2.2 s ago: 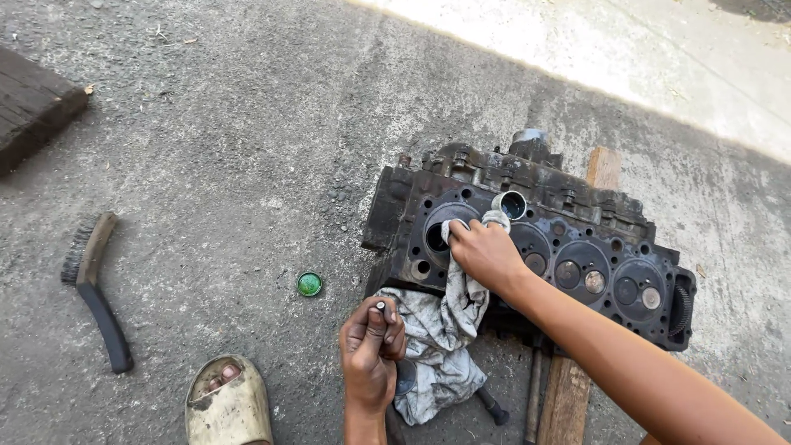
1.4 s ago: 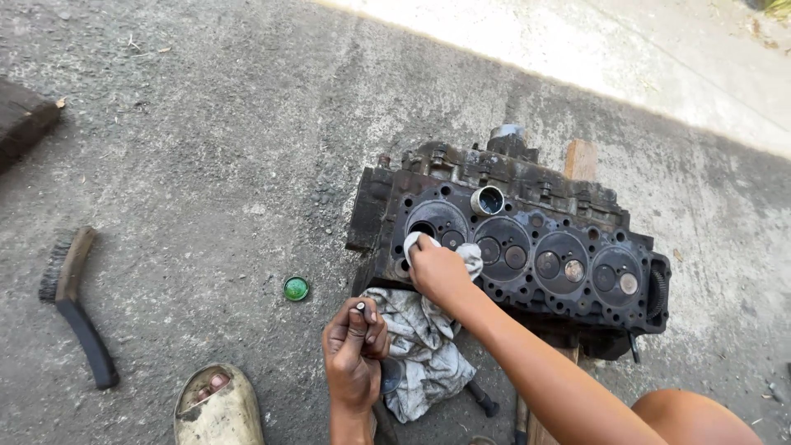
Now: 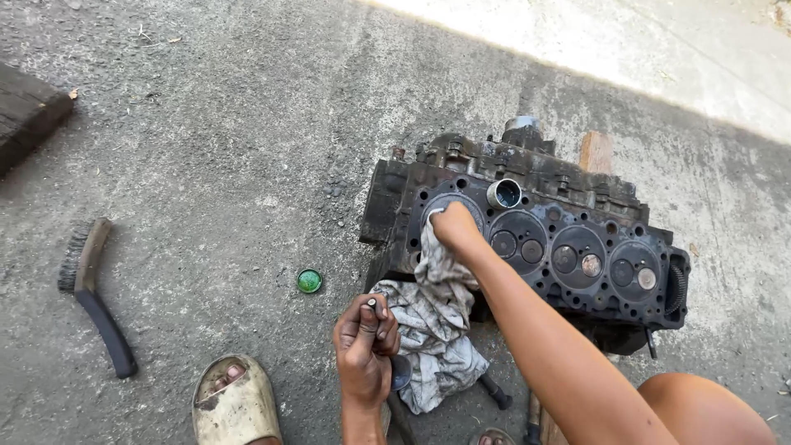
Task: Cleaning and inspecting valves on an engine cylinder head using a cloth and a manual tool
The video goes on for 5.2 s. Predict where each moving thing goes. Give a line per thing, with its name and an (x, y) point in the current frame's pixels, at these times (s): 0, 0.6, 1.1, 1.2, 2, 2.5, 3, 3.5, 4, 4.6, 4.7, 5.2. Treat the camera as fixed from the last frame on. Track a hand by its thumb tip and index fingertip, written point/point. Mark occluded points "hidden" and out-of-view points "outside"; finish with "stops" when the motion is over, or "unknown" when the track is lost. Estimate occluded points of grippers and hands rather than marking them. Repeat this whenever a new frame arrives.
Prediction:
stained white cloth rag: (433, 328) (434, 333) (435, 330) (438, 330) (435, 327) (431, 325) (423, 348) (431, 344) (440, 366) stops
large engine valve: (382, 331) (387, 332) (387, 333) (387, 333) (387, 327) (381, 325) (390, 343) (413, 362) (444, 300) (466, 243) (466, 243) (445, 225)
left hand: (367, 305)/(386, 315) (378, 306)/(394, 315) (376, 307)/(393, 316) (375, 306)/(393, 315) (375, 304)/(392, 314) (367, 301)/(385, 310) (370, 304)/(388, 313) (352, 317)/(359, 311) (399, 272)/(401, 252) (417, 298)/(405, 270) (417, 299)/(405, 271) (413, 313)/(410, 290)
right hand: (437, 218)/(445, 227) (439, 246)/(448, 246) (439, 231)/(439, 227) (432, 229)/(435, 227) (432, 234)/(445, 241) (426, 215)/(432, 211) (434, 356)/(436, 337) (433, 399)/(449, 355) (465, 335)/(476, 303) (478, 259)/(492, 229) (473, 257)/(486, 226) (444, 237)/(453, 217)

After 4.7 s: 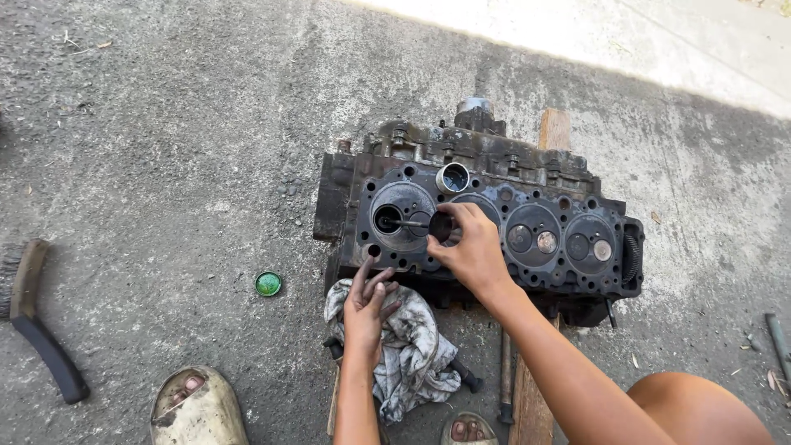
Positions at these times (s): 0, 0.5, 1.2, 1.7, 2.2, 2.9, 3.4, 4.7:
stained white cloth rag: (410, 349) (410, 349) (410, 349) (410, 349) (371, 335) (420, 337) (413, 327) (423, 327)
large engine valve: (418, 225) (395, 208) (388, 213) (391, 213) stops
valve lapping stick with rubber suction cup: (369, 418) (369, 418) (369, 418) (362, 391) (362, 395) (376, 383) (364, 376) (376, 355)
left hand: (381, 286)/(368, 259) (378, 300)/(375, 277) (339, 320)/(344, 305) (325, 342)/(325, 333) (345, 349)/(329, 349) (375, 321)/(376, 333) (366, 330)/(368, 333) (390, 332)/(390, 323)
right hand: (429, 239)/(439, 207) (398, 221)/(406, 200) (412, 224)/(383, 204) (386, 228)/(388, 202) (381, 330)/(383, 304) (440, 307)/(444, 286) (434, 218)/(420, 217) (460, 240)/(458, 234)

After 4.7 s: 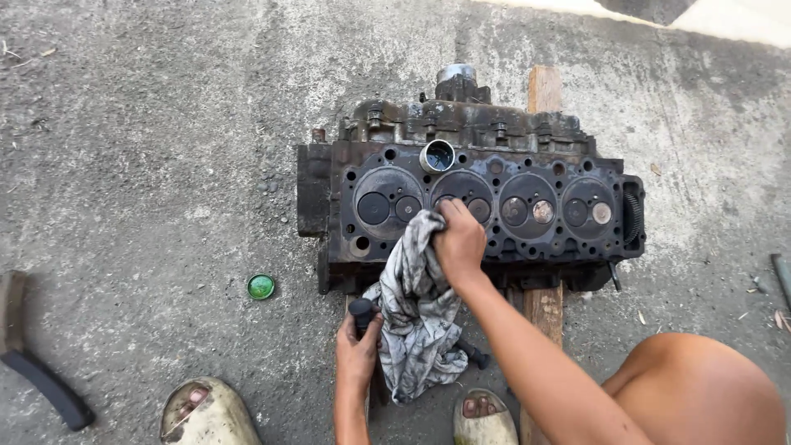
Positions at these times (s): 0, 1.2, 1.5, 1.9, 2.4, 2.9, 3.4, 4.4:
stained white cloth rag: (414, 311) (406, 336) stops
small engine valve: (407, 208) (407, 208) (407, 208) (407, 208) (407, 208) (407, 208) (402, 215) (382, 226)
valve lapping stick with rubber suction cup: (368, 346) (446, 305) (443, 211) (433, 199) (429, 198) (427, 197) (444, 197) (530, 231)
left hand: (381, 321)/(380, 312) (384, 296)/(425, 296) (387, 341)/(368, 313) (388, 342)/(373, 310) (387, 340)/(375, 306) (388, 341)/(377, 306) (377, 335)/(372, 315) (472, 274)/(448, 237)
right hand: (442, 221)/(439, 215) (450, 302)/(446, 320) (439, 187)/(444, 221) (431, 174)/(433, 207) (427, 177)/(429, 209) (424, 177)/(431, 205) (447, 162)/(450, 194) (635, 216)/(628, 244)

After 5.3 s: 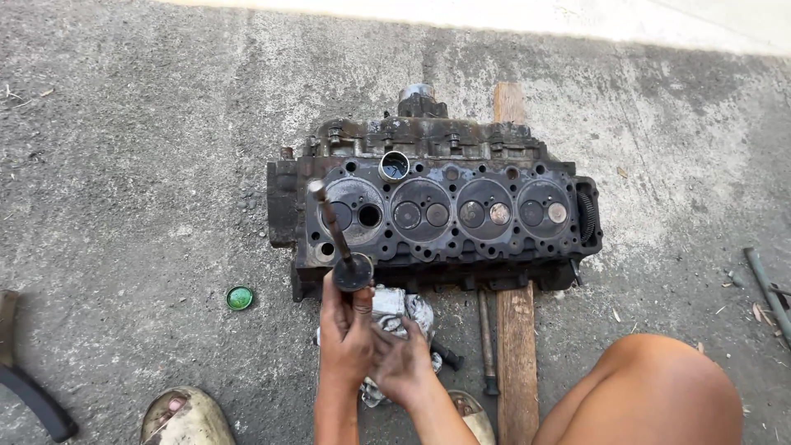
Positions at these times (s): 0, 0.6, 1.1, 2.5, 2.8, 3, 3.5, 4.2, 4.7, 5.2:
stained white cloth rag: (402, 315) (394, 337) (395, 313) (410, 303) (400, 337) (424, 330) stops
small engine valve: (336, 231) (337, 235) (377, 221) (364, 211) (361, 217) (352, 231) (355, 234) (365, 235) stops
valve lapping stick with rubber suction cup: (355, 297) (341, 307) (365, 305) (375, 298) (366, 288) (358, 292) stops
left hand: (370, 291)/(367, 275) (351, 299)/(349, 281) (378, 292)/(377, 279) (374, 266)/(388, 264) (364, 276)/(377, 267) (360, 281)/(375, 274) (360, 282)/(374, 273) (367, 283)/(380, 278) stops
right hand: (404, 317)/(366, 325) (450, 304)/(444, 312) (413, 289)/(413, 263) (415, 252)/(423, 238) (408, 291)/(414, 281) (420, 207)/(424, 194) (418, 182)/(407, 173) (422, 182)/(414, 169) (426, 186)/(421, 175) (424, 186)/(420, 173)

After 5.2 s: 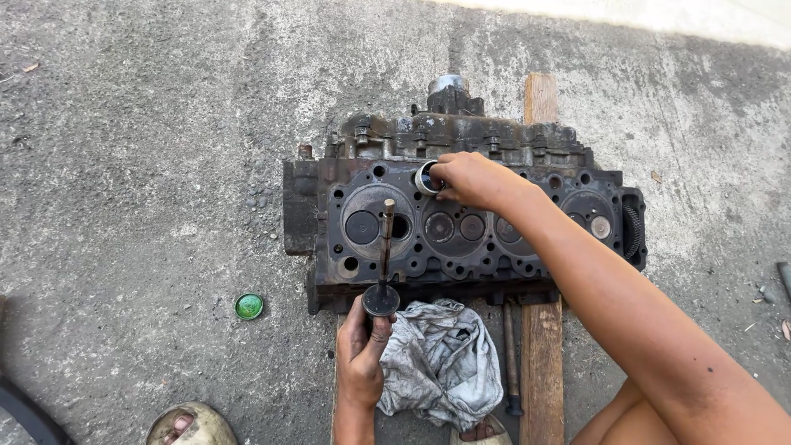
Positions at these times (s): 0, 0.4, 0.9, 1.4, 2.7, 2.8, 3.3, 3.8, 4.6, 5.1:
stained white cloth rag: (440, 361) (440, 361) (440, 361) (440, 361) (440, 361) (440, 361) (440, 361) (440, 361) (407, 371) (406, 316)
small engine valve: (386, 253) (385, 251) (385, 250) (384, 249) (382, 248) (379, 246) (393, 223) (374, 231) (296, 255) (279, 264)
valve lapping stick with rubber suction cup: (374, 324) (374, 324) (374, 324) (373, 323) (376, 319) (376, 318) (388, 295) (385, 315) (341, 357) (327, 363)
left hand: (384, 316)/(399, 311) (384, 315)/(397, 311) (384, 315)/(398, 309) (383, 315)/(398, 309) (385, 313)/(398, 301) (386, 311)/(398, 301) (398, 287)/(407, 282) (385, 295)/(396, 286) (329, 322)/(340, 305) (317, 331)/(326, 307)
right hand: (445, 198)/(441, 183) (449, 192)/(440, 184) (452, 186)/(446, 188) (447, 181)/(447, 184) (451, 185)/(457, 180) (449, 189)/(452, 188) (459, 187)/(464, 190) (451, 192)/(460, 195) (387, 335)/(402, 322) (422, 231)/(431, 222)

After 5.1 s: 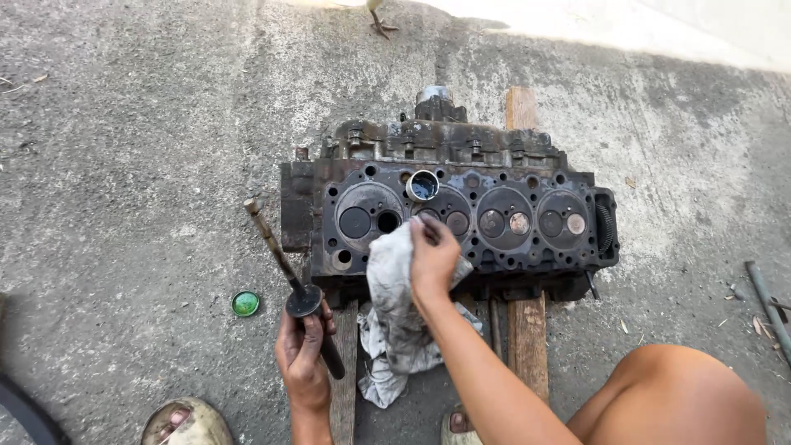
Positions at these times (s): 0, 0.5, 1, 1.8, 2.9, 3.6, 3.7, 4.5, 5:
stained white cloth rag: (398, 303) (395, 301) (403, 306) (404, 307) (396, 345) (393, 293) (390, 292) (405, 342) (416, 337)
small engine valve: (278, 253) (275, 259) (282, 254) (279, 251) (283, 247) (274, 250) (273, 248) (288, 244) (296, 247)
right hand: (411, 225)/(419, 217) (388, 222)/(387, 211) (387, 243)/(378, 235) (388, 238)/(383, 227) (373, 310)/(385, 287) (379, 212)/(386, 205) (368, 217)/(375, 208) (424, 322)/(430, 317) (429, 198)/(429, 181)

